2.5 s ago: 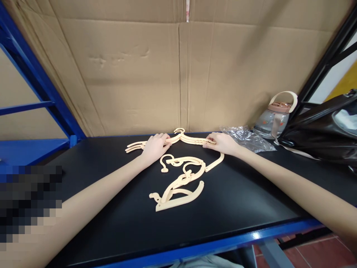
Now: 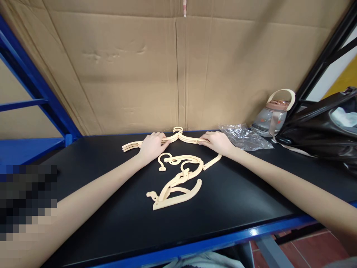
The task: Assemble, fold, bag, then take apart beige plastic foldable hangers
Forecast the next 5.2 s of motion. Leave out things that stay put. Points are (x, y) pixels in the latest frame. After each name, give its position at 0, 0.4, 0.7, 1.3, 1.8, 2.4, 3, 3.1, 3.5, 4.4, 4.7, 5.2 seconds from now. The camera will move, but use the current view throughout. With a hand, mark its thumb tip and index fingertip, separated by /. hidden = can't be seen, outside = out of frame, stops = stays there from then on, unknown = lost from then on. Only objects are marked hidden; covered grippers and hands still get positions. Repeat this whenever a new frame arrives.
beige curved hanger arm piece: (214, 161) (214, 161) (214, 161) (214, 161) (214, 161) (214, 161) (214, 161) (214, 161) (214, 161) (214, 160) (211, 166) (196, 169)
left hand: (169, 141)/(165, 142) (168, 142)/(164, 143) (169, 142)/(164, 143) (168, 141)/(163, 142) (143, 145)/(141, 138) (137, 146)/(131, 150) (137, 144)/(132, 150) (137, 145)/(132, 150) (137, 145)/(132, 152) (173, 190)/(180, 164) (166, 182)/(173, 156) (163, 166)/(167, 155)
right hand: (200, 142)/(201, 141) (201, 143)/(203, 142) (202, 142)/(203, 142) (198, 142)/(200, 141) (212, 146)/(213, 139) (219, 142)/(226, 146) (218, 141)/(225, 145) (218, 140)/(225, 145) (218, 141)/(225, 145) (220, 158)/(218, 159) (214, 166)/(212, 168) (201, 169)/(195, 168)

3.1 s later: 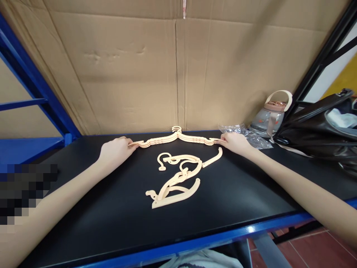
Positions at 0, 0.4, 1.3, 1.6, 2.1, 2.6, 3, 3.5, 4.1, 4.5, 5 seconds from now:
beige plastic hanger hook: (162, 157) (162, 157) (162, 157) (162, 157) (158, 158) (155, 152) (153, 147) (178, 160) (197, 146) (194, 144) (193, 144)
beige curved hanger arm piece: (214, 159) (214, 159) (213, 160) (209, 166) (195, 169) (195, 169) (193, 171) (195, 170) stops
left hand: (137, 144)/(131, 150) (137, 145)/(131, 151) (172, 189)/(179, 163) (165, 181)/(172, 156) (162, 165)/(166, 155) unknown
right hand: (217, 141)/(224, 145) (217, 141)/(223, 145) (218, 158)/(216, 159) (212, 166)/(210, 167) (199, 168)/(194, 167) (199, 169)/(194, 167) (193, 179)/(184, 169) (189, 184)/(178, 169) (207, 150)/(197, 150) (202, 148)/(199, 149) (198, 152)/(198, 154)

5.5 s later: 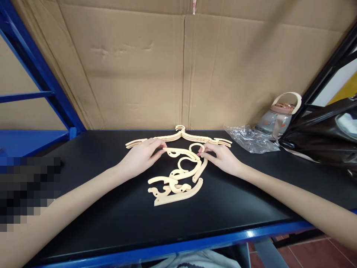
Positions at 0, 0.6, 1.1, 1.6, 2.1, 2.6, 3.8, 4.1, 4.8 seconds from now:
beige plastic foldable hanger: (191, 159) (194, 163) (187, 159) (187, 157) (186, 154) (183, 138) (186, 125) (184, 130) (180, 126)
beige plastic hanger hook: (196, 144) (195, 152) (183, 140) (204, 151) (199, 165) (201, 161) (220, 146) (220, 142) (230, 128)
left hand: (166, 150)/(166, 151) (176, 154)/(172, 146) (166, 147)/(164, 141) (165, 144)/(162, 140) (166, 143)/(162, 141) (153, 130)/(149, 127) (149, 130)/(142, 137) (146, 126)/(142, 129) (143, 136)/(139, 141)
right hand: (201, 153)/(201, 155) (197, 153)/(197, 156) (189, 137)/(186, 139) (188, 154)/(185, 149) (178, 164)/(183, 168) (183, 154)/(191, 156) (204, 127)/(212, 130) (200, 130)/(209, 130) (215, 138)/(218, 139)

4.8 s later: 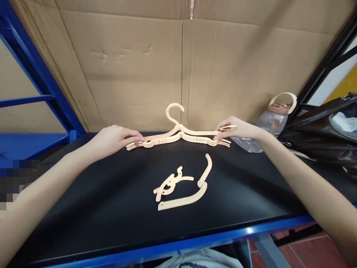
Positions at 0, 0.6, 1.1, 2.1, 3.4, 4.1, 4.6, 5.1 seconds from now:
beige plastic foldable hanger: (180, 127) (178, 117) (177, 105) (198, 146) (188, 111) (183, 119) (184, 127) (183, 128)
beige plastic hanger hook: (228, 128) (222, 127) (194, 164) hidden (191, 164) stops
left hand: (143, 137)/(140, 143) (147, 136)/(142, 140) (151, 135)/(150, 136) (201, 178)/(203, 149) (148, 124)/(146, 126) (139, 132)/(137, 133) (140, 136)/(140, 139) (140, 137)/(140, 140)
right hand: (214, 138)/(217, 139) (208, 129)/(211, 133) (196, 151)/(188, 146) (189, 156)/(194, 147) (222, 127)/(222, 123) (218, 136)/(216, 133) (217, 137)/(217, 136) (216, 139)/(218, 139)

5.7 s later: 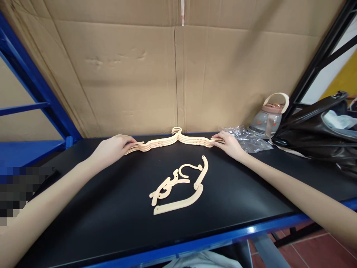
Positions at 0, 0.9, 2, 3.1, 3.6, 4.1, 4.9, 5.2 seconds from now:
beige plastic hanger hook: (188, 166) (188, 166) (189, 158) (205, 132) (195, 145) (192, 153) (196, 150) (194, 169)
beige curved hanger arm piece: (203, 173) (203, 173) (203, 173) (197, 156) (184, 167) (180, 165) (180, 167) (178, 168)
left hand: (135, 143)/(135, 145) (134, 140)/(134, 139) (171, 175)/(167, 177) (188, 166)/(188, 164) (182, 174)/(176, 173) (180, 169)/(180, 166) (180, 171)/(182, 171) (179, 169)/(180, 171)
right hand: (212, 141)/(212, 140) (211, 142)/(211, 133) (196, 156)/(197, 158) (211, 134)/(208, 135) (198, 152)/(198, 153) (195, 158)/(194, 159) (198, 156)/(197, 156) (197, 163)/(187, 162)

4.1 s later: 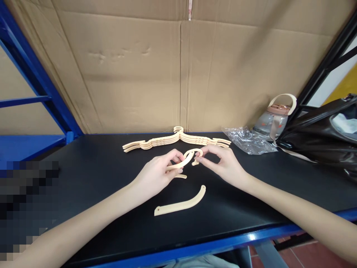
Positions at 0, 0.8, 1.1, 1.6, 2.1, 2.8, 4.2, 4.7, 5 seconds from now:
beige plastic hanger hook: (195, 152) (199, 149) (197, 169) (194, 187) (201, 178) (193, 182) (194, 176) (193, 173) (188, 183)
beige curved hanger arm piece: (182, 164) (182, 167) (180, 167) (179, 166) (180, 165) (180, 166) (181, 164) (181, 164) (179, 154)
left hand: (182, 169)/(182, 165) (183, 170)/(184, 171) (181, 168)/(182, 170) (181, 166)/(181, 169) (180, 165)/(180, 167) (181, 166)/(181, 169) (181, 165)/(182, 166) (179, 165)/(182, 165) (179, 159)/(180, 158)
right hand: (198, 158)/(198, 159) (202, 155)/(201, 156) (201, 163)/(191, 161) (198, 176)/(192, 174) (202, 169)/(197, 166) (201, 176)/(192, 173) (201, 169)/(193, 168) (199, 169)/(193, 168) (195, 176)/(191, 177)

